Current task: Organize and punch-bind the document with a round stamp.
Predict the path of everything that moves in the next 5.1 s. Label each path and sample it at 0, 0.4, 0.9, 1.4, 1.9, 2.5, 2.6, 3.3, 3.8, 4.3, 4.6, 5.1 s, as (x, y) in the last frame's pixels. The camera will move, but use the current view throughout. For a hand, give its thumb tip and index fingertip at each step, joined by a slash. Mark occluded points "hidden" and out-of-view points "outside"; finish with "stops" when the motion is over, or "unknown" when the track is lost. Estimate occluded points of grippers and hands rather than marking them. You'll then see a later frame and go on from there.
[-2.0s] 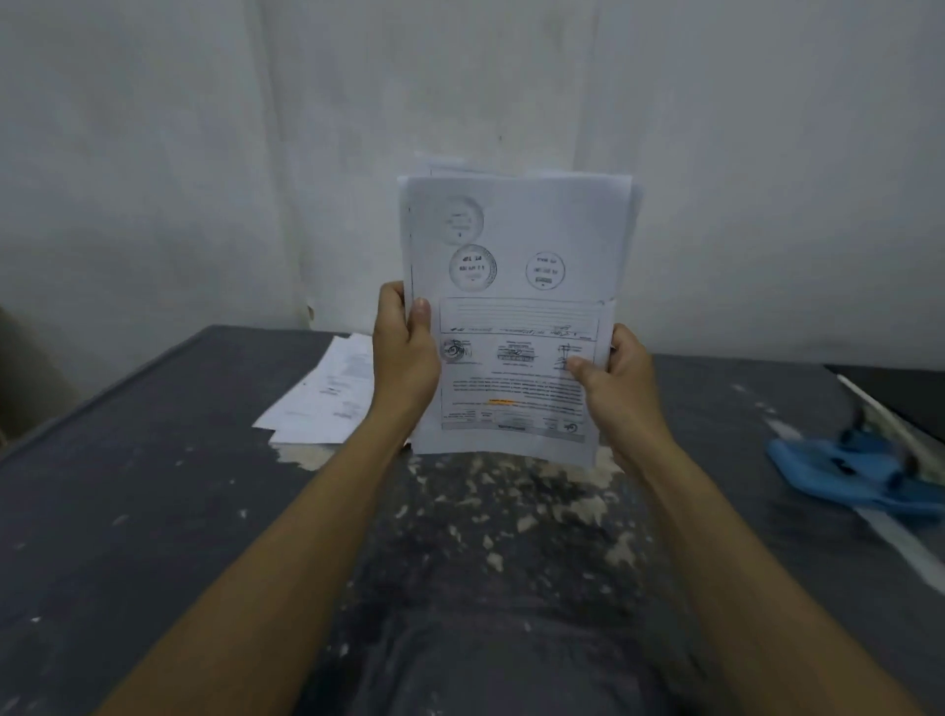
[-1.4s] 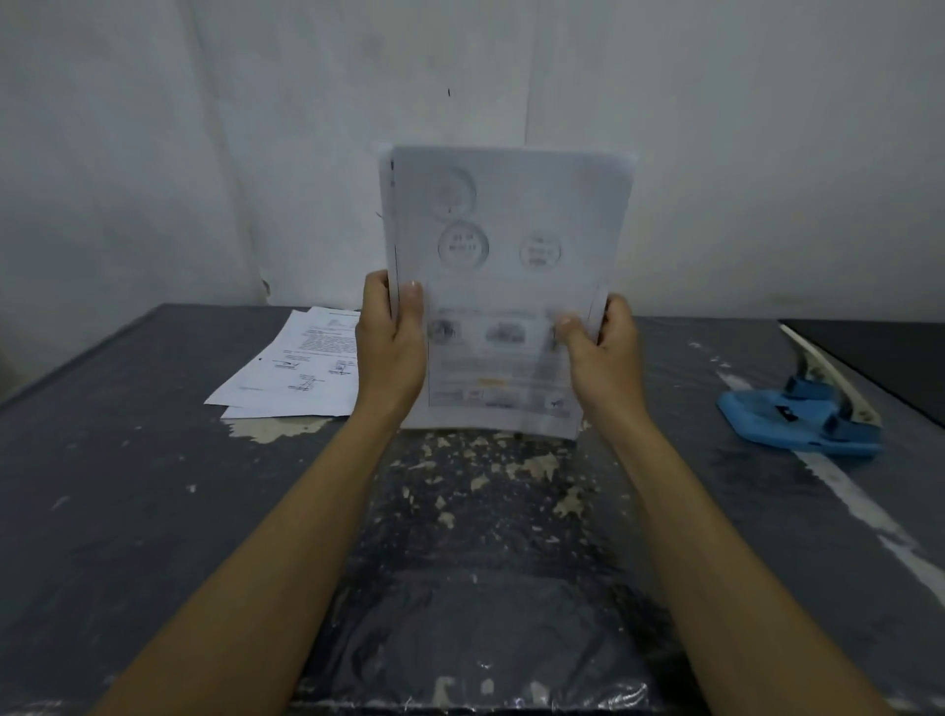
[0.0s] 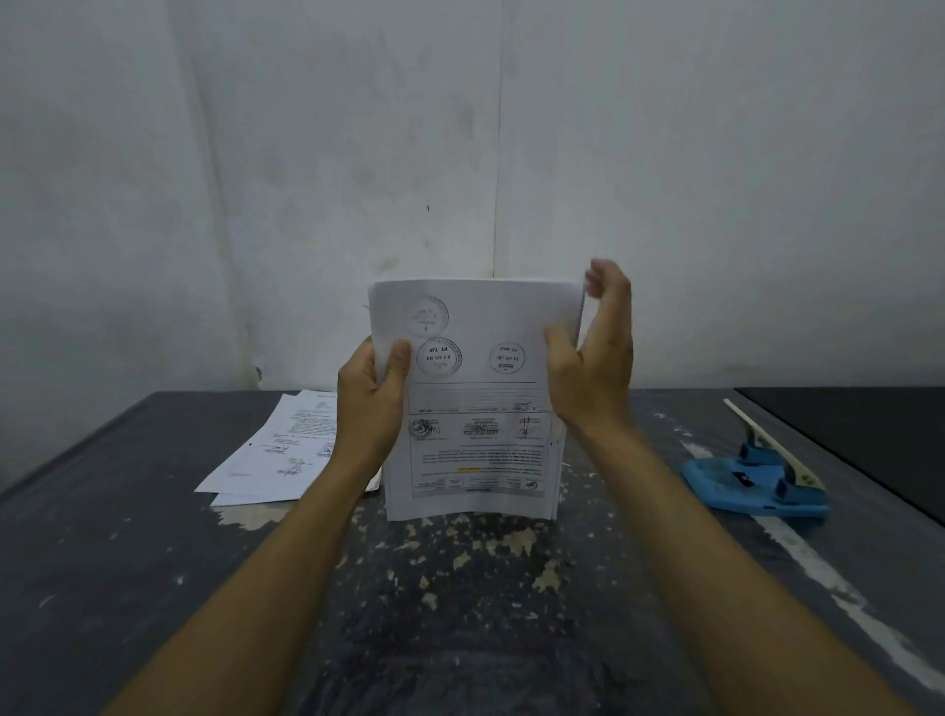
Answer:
paper stack with round stamps: (475, 402) (472, 405) (452, 398) (367, 382) (314, 419) (324, 437) (325, 436) (355, 368) (393, 367) (390, 375) (386, 377) (394, 388)
loose stack of signed papers: (288, 450) (288, 450) (288, 450) (288, 450) (288, 450) (288, 450) (287, 404) hidden hidden hidden hidden hidden
left hand: (403, 337)/(406, 350) (404, 339)/(409, 350) (376, 320)/(384, 338) (300, 346)/(314, 357) (267, 385)/(260, 395) (278, 422)/(270, 426) (278, 421)/(272, 424) (302, 358)/(302, 350) (337, 354)/(335, 349) (338, 390)/(336, 379) (335, 356)/(326, 348) (341, 325)/(329, 315)
right hand: (555, 322)/(590, 269) (516, 325)/(524, 254) (524, 372)/(515, 382) (439, 348)/(431, 368) (361, 410)/(360, 412) (361, 417)/(374, 413) (354, 419)/(381, 413) (387, 377)/(394, 356) (425, 375)/(432, 363) (431, 422)/(431, 403) (442, 374)/(446, 371) (445, 345)/(455, 337)

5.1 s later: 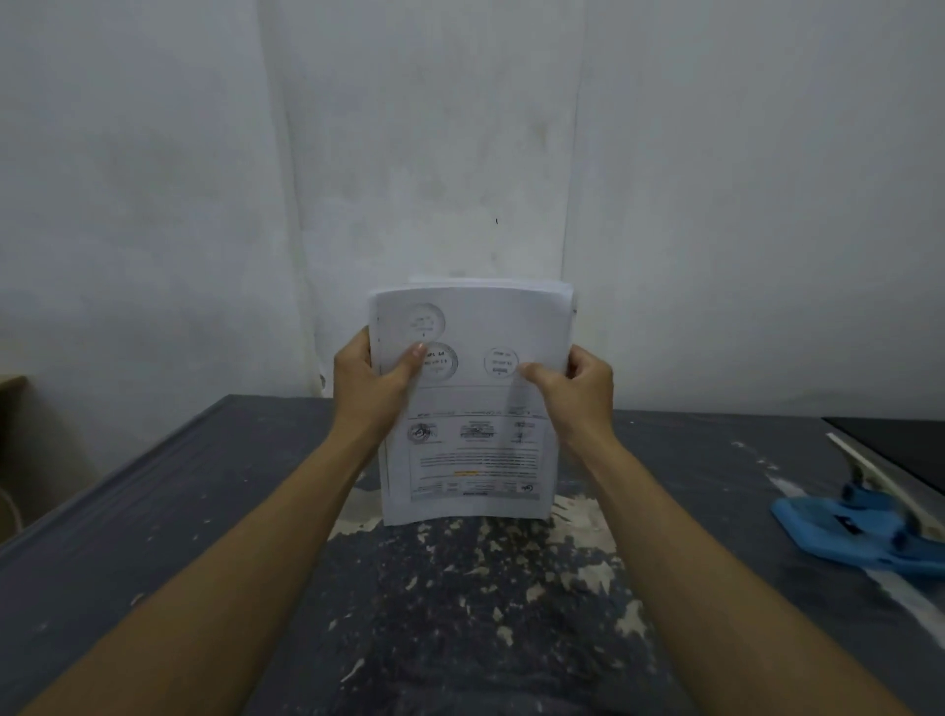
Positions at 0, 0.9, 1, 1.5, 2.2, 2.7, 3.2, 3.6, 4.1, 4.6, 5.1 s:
paper stack with round stamps: (471, 407) (471, 414) (470, 413) (470, 415) (469, 415) (470, 414) (470, 411) (468, 407) (463, 402) (457, 440) (456, 443)
left hand: (422, 342)/(408, 331) (427, 337)/(415, 321) (433, 335)/(417, 322) (431, 340)/(416, 324) (430, 338)/(417, 328) (427, 359)/(418, 351) (422, 369)/(408, 360) (414, 381)/(408, 370) (413, 377)/(412, 381) (426, 415)/(408, 415) (422, 423)/(405, 417)
right hand: (524, 364)/(534, 357) (520, 339)/(532, 328) (514, 340)/(528, 332) (527, 338)/(530, 279) (453, 339)/(432, 264) (518, 410)/(525, 401) (528, 403)/(532, 393) (529, 403)/(521, 398) (515, 392)/(516, 402) (514, 427)/(519, 432) (508, 430)/(516, 445)

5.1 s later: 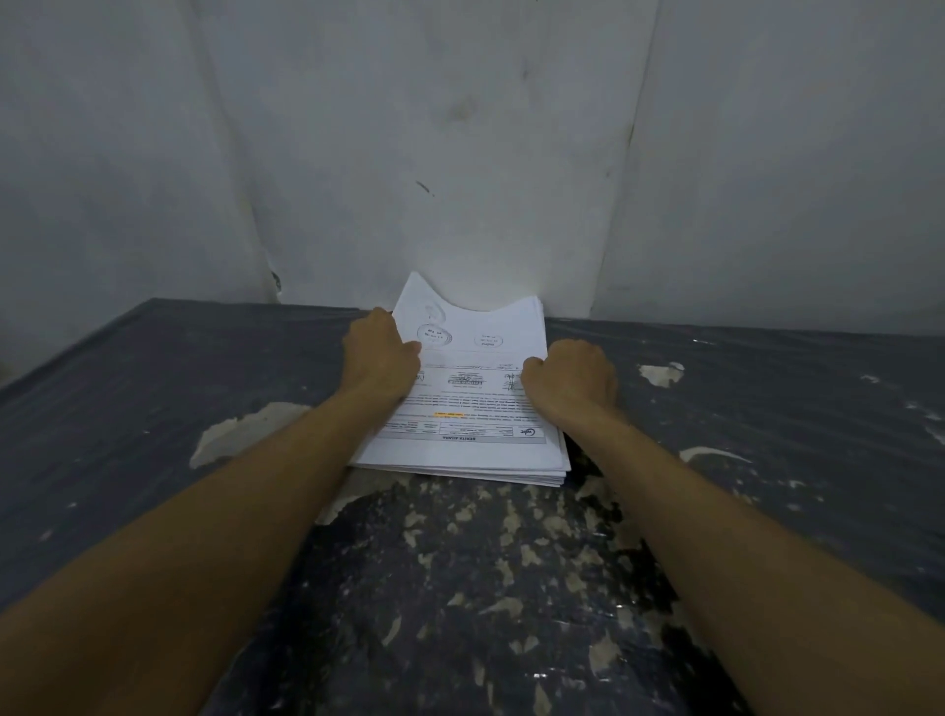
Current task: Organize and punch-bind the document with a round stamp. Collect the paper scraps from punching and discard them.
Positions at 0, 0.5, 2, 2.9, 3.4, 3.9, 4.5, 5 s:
blue hole punch with cream lever: outside outside outside outside (804, 413) (797, 425) (809, 431) (809, 431)
left hand: (414, 343)/(389, 334) (427, 333)/(383, 318) outside outside (865, 484)/(795, 386) (842, 486)/(777, 409) outside outside
right hand: (540, 356)/(551, 379) (548, 356)/(567, 349) outside outside (915, 426)/(912, 388) (896, 431)/(897, 383) outside outside

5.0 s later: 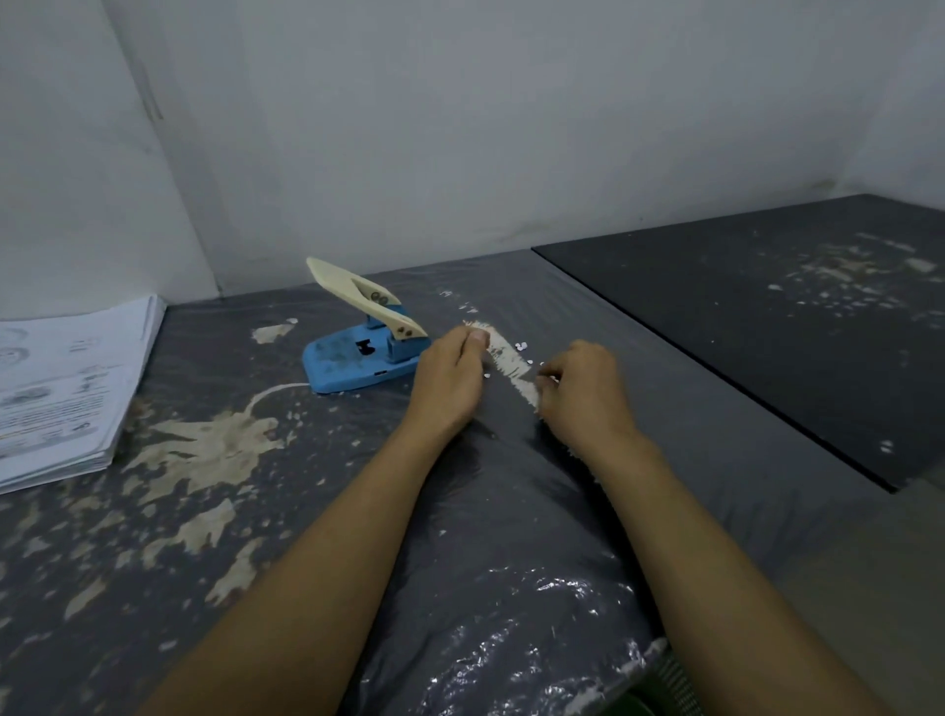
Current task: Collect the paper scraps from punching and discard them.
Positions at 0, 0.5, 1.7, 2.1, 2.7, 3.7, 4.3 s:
small white paper scraps: (529, 366) (525, 370) (505, 367) (477, 372) (435, 380) (423, 386) hidden
left hand: (474, 329)/(487, 347) (458, 330)/(484, 334) (427, 338)/(423, 347) (414, 334)/(402, 358) (415, 336)/(415, 342) (410, 334)/(427, 323) (410, 333)/(400, 356)
right hand: (552, 386)/(545, 395) (561, 384)/(543, 387) (522, 339)/(522, 331) (493, 415)/(485, 405) (470, 374)/(473, 378) (471, 365)/(456, 353) (479, 373)/(493, 388)

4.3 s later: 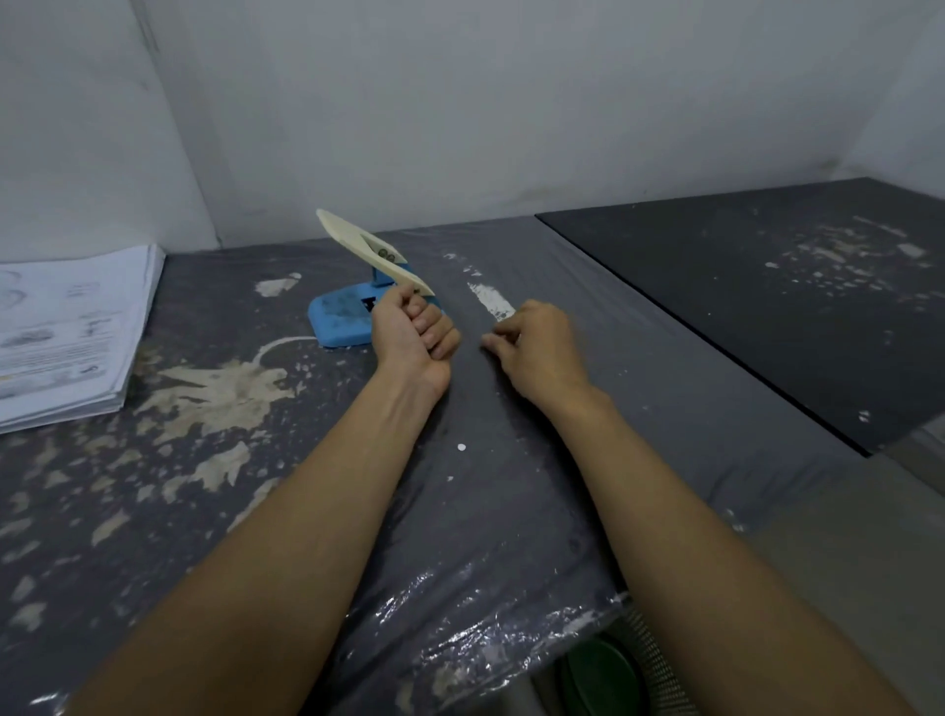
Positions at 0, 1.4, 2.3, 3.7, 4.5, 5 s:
left hand: (419, 290)/(411, 312) (452, 270)/(479, 264) (460, 278)/(485, 282) (450, 280)/(465, 283) (453, 284)/(474, 275) (451, 283)/(478, 274)
right hand: (484, 334)/(498, 349) (562, 332)/(560, 325) (543, 344)/(528, 354) (496, 325)/(476, 323) (566, 312)/(553, 306) (559, 310)/(538, 291)

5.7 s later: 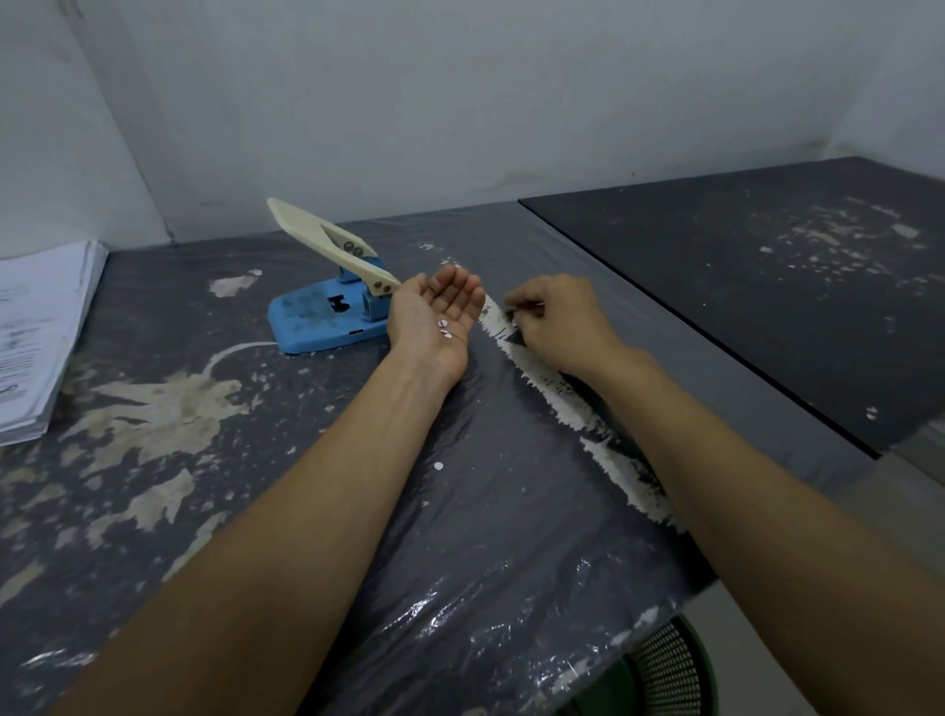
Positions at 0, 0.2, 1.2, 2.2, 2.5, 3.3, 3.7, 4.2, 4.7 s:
left hand: (431, 277)/(459, 270) (429, 278)/(458, 271) (429, 284)/(459, 274) (432, 272)/(421, 287) (422, 278)/(407, 299) (309, 386)/(294, 438) (304, 387)/(289, 440) (302, 387)/(286, 440) (300, 389)/(285, 428)
right hand: (532, 312)/(508, 304) (531, 329)/(504, 328) (471, 304)/(457, 290) (555, 287)/(553, 277) (536, 369)/(517, 353) (434, 469)/(443, 472) (447, 463)/(447, 496) (455, 462)/(439, 457) (422, 468)/(430, 489)

